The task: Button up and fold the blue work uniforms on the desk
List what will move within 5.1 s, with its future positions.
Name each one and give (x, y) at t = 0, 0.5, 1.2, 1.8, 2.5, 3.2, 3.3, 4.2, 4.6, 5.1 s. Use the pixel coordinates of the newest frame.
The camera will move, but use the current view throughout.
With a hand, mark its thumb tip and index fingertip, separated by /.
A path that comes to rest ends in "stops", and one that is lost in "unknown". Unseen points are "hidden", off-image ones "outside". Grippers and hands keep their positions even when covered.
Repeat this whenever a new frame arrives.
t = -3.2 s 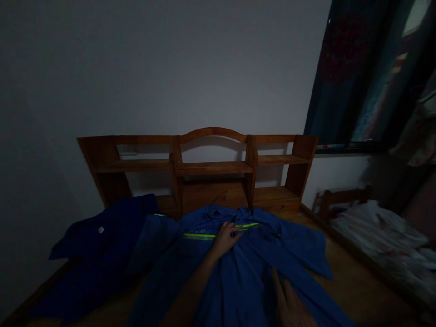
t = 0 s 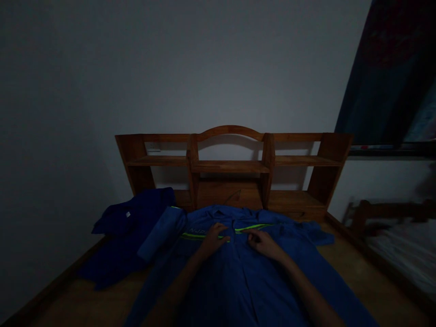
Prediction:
lighter blue work shirt with thin neon chest stripe: (237, 270) (238, 276) (237, 276) (239, 268) (236, 272) (237, 278) (236, 279) (239, 284) stops
left hand: (230, 238)/(230, 229) (231, 246)/(229, 227) (228, 238)/(228, 234) (227, 229)/(228, 227) (228, 229)/(228, 228) (225, 234)/(229, 232) (226, 232)/(230, 231) (232, 231)/(230, 232) stops
right hand: (252, 244)/(242, 232) (243, 240)/(239, 230) (242, 235)/(238, 231) (244, 235)/(239, 229) (239, 230)/(233, 221) (236, 232)/(231, 228) (237, 232)/(231, 228) (236, 234)/(234, 233) stops

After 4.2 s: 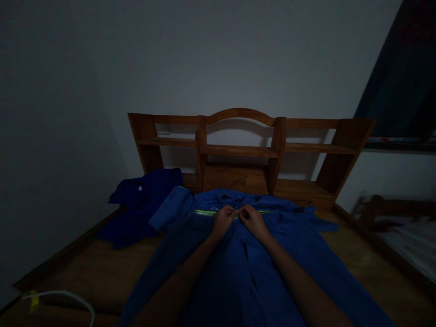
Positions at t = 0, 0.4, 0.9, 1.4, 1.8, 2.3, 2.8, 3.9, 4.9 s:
lighter blue work shirt with thin neon chest stripe: (242, 258) (242, 259) (242, 260) (242, 261) (242, 262) (242, 261) (242, 261) (243, 266) (248, 238)
left hand: (237, 211)/(235, 212) (236, 211)/(235, 212) (235, 212)/(234, 213) (235, 212)/(232, 211) (235, 213)/(231, 210) (235, 214)/(230, 211) (236, 215)/(235, 209) (222, 204)/(223, 201) (208, 179)/(200, 168)
right hand: (241, 214)/(239, 213) (241, 215)/(238, 213) (241, 215)/(238, 212) (240, 214)/(238, 211) (240, 213)/(238, 213) (240, 212)/(239, 212) (241, 210)/(240, 211) (257, 202)/(256, 199) (282, 178)/(288, 164)

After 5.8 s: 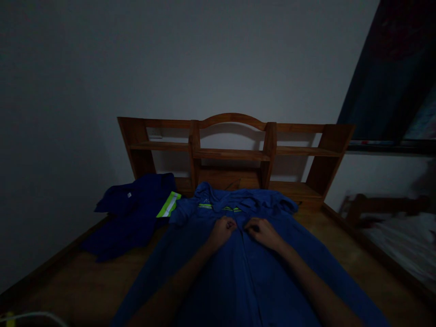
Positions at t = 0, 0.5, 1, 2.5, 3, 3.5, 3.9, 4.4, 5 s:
right hand: (251, 228)/(244, 228) (249, 229)/(241, 227) (243, 226)/(239, 223) stops

